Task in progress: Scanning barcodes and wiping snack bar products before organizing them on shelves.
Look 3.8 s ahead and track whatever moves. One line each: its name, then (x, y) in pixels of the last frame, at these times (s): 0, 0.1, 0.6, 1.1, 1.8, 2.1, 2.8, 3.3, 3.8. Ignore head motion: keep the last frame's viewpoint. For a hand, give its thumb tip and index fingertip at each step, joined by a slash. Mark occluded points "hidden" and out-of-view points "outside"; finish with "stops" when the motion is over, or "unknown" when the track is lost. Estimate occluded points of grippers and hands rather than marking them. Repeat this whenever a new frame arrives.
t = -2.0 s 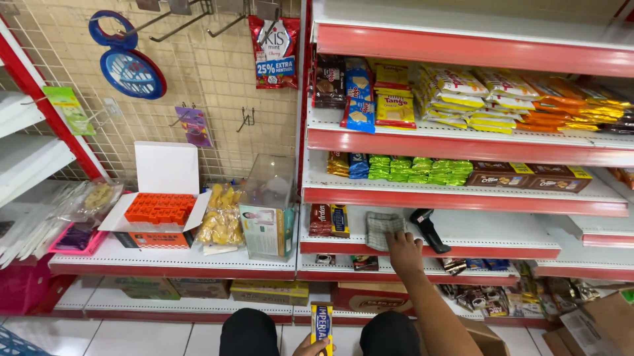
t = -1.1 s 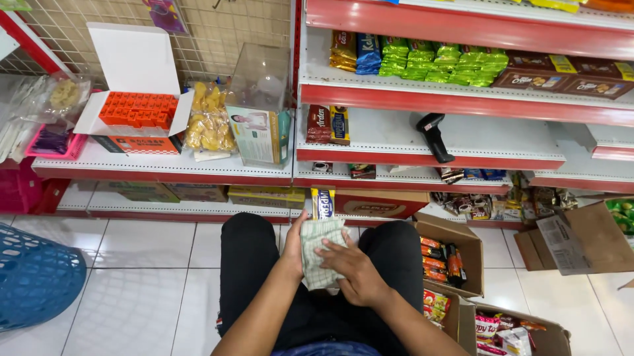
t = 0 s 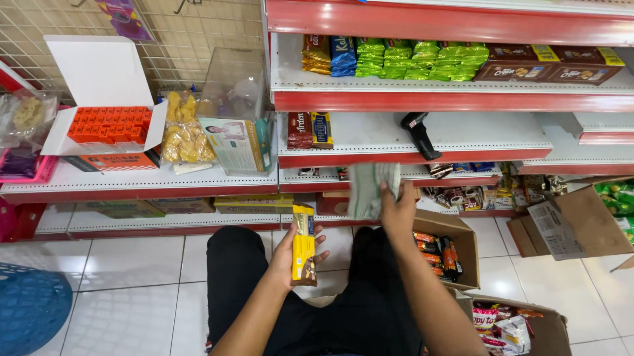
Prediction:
grey checked cloth: (372, 190) (388, 139) (361, 132) stops
black barcode scanner: (419, 133) (419, 133) (408, 128) (379, 198) (304, 238) (303, 235) (306, 231) (311, 218) (306, 240)
yellow Imperial snack bar: (304, 245) (311, 244) (293, 239) (273, 219) (276, 220) (272, 217) (272, 213) (272, 202) (262, 197)
left hand: (292, 222)/(310, 220) (298, 222)/(318, 218) (288, 226)/(298, 213) (275, 232)/(268, 193) (295, 231)/(275, 198) (290, 226)/(276, 198) (275, 210)/(274, 196) (288, 214)/(284, 198) (281, 208)/(273, 193)
right hand: (384, 184)/(391, 182) (389, 157)/(395, 145) (408, 146)/(424, 123) (363, 211)/(367, 205) (294, 250)/(303, 229) (297, 251)/(305, 226) (291, 254)/(301, 229) (300, 238)/(305, 216) (331, 242)/(320, 230)

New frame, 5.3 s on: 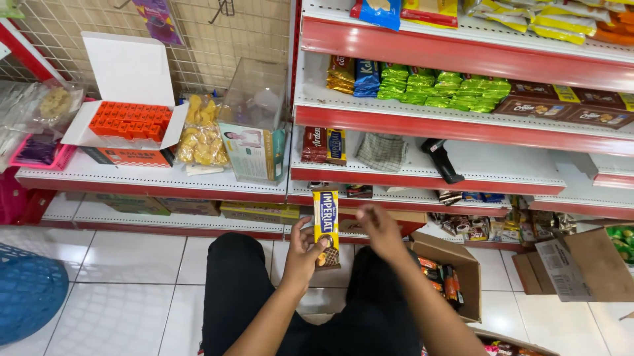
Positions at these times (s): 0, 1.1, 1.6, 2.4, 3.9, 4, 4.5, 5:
yellow Imperial snack bar: (327, 227) (357, 235) (358, 169) (340, 143) hidden hidden hidden hidden
left hand: (326, 238)/(313, 216) (334, 254)/(337, 251) (339, 209)/(338, 202) (315, 217)/(317, 214) outside/(426, 352) outside/(427, 350) outside/(420, 351) outside/(423, 351)
right hand: (359, 215)/(360, 213) (374, 214)/(391, 199) (355, 191)/(358, 183) (343, 147)/(351, 141) outside outside outside outside

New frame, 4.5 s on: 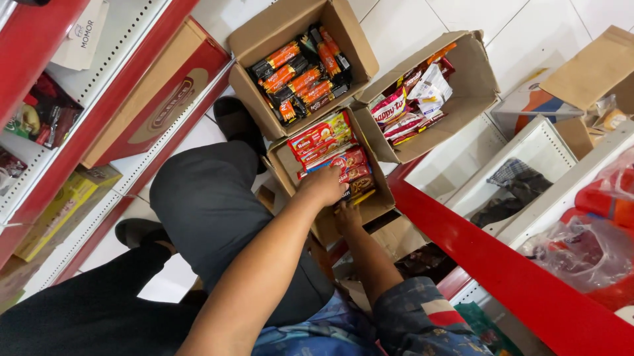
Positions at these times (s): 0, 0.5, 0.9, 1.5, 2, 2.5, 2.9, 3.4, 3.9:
yellow Imperial snack bar: hidden hidden (303, 147) (106, 315) (139, 319) (108, 304) (61, 328) (78, 318) outside
left hand: (347, 187)/(335, 173) (347, 186)/(337, 171) (315, 164)/(311, 151) (85, 325)/(103, 288) (23, 326)/(75, 269) (63, 303)/(66, 266) (3, 331)/(23, 293) (10, 337)/(40, 296) outside
right hand: (338, 217)/(337, 208) (341, 198)/(343, 195) (312, 127)/(323, 123) outside (114, 329)/(29, 345) (57, 277)/(43, 264) (106, 346)/(120, 326) outside (48, 0)/outside

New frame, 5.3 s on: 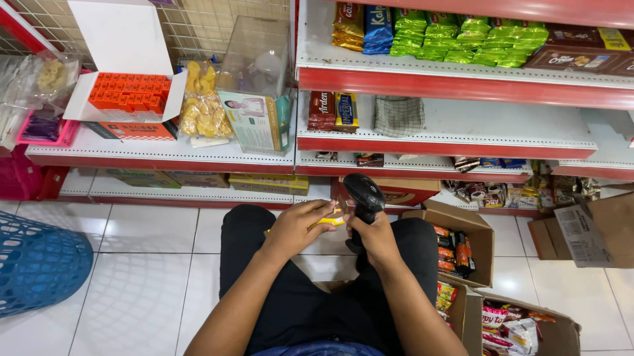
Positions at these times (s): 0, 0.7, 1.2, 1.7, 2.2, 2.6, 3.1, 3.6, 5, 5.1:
black barcode scanner: (364, 199) (361, 199) (354, 195) (338, 200) (401, 162) (457, 115) (460, 126) stops
yellow Imperial snack bar: (327, 218) (328, 219) (323, 212) (296, 203) (309, 221) (323, 240) (326, 229) (351, 204) (373, 118) (363, 108)
left hand: (336, 231)/(334, 204) (342, 218)/(333, 205) (325, 201)/(324, 195) (303, 179)/(309, 170) (303, 185)/(305, 178) (314, 197)/(328, 199) (323, 202)/(331, 197) (325, 207)/(337, 204) (352, 200)/(351, 198) (348, 206)/(349, 206)
right hand: (345, 217)/(347, 204) (339, 220)/(348, 218) (341, 214)/(344, 207) (347, 220)/(348, 201) (400, 187)/(405, 170) (446, 133)/(462, 126) (380, 183)/(369, 157) (359, 222)/(353, 214) (379, 122)/(379, 118) (371, 109)/(373, 102)

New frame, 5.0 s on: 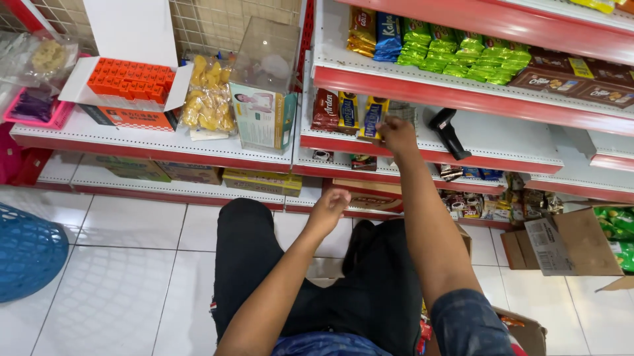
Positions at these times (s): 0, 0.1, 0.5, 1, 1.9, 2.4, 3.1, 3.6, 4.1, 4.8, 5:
grey checked cloth: (402, 115) (402, 115) (402, 115) (402, 115) (402, 115) (402, 115) (402, 115) (408, 140) (332, 223) (340, 220) (308, 254)
yellow Imperial snack bar: (373, 119) (363, 109) (350, 104) (352, 124) stops
blue and brown Arden snack bar: hidden hidden hidden hidden hidden hidden (444, 288) (335, 250) (326, 267) (320, 267) (311, 217)
left hand: (349, 195)/(347, 194) (344, 201)/(344, 202) (328, 208)/(329, 210) (383, 220)/(381, 218) (419, 350)/(413, 335) (428, 352)/(420, 338) (450, 290)/(439, 294) (338, 253)/(341, 238) (296, 223)/(328, 232) (306, 226)/(342, 227) (289, 209)/(332, 213)
right hand: (378, 124)/(377, 120) (370, 111)/(372, 106) (353, 106)/(360, 106) (436, 235)/(432, 233) outside outside (442, 297)/(439, 291) (384, 173)/(400, 139) (338, 254)/(327, 221) (337, 250)/(339, 219) (323, 278)/(313, 262)

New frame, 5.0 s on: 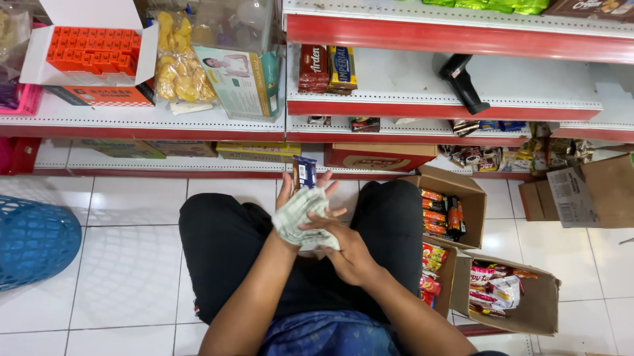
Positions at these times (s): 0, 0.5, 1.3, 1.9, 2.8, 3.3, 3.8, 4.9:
grey checked cloth: (302, 220) (437, 78) (423, 76) (423, 76) (423, 76) (423, 76) hidden hidden
black barcode scanner: (463, 83) (463, 83) (465, 73) (373, 183) (397, 139) (476, 83) hidden hidden
blue and brown Arden snack bar: (305, 180) (323, 192) (309, 196) (295, 187) (302, 200) (302, 218) (353, 203) (432, 224)
left hand: (282, 173)/(327, 174) (323, 189)/(299, 159) (309, 192)/(301, 175) (280, 169)/(310, 166) (298, 182)/(308, 177) (303, 213)/(302, 195) (354, 207)/(351, 188) (431, 222)/(432, 209)
right hand: (319, 243)/(308, 227) (434, 95)/(439, 76) (469, 90)/(491, 68) (380, 207)/(375, 176) (397, 165)/(414, 144) (473, 97)/(484, 96) unknown

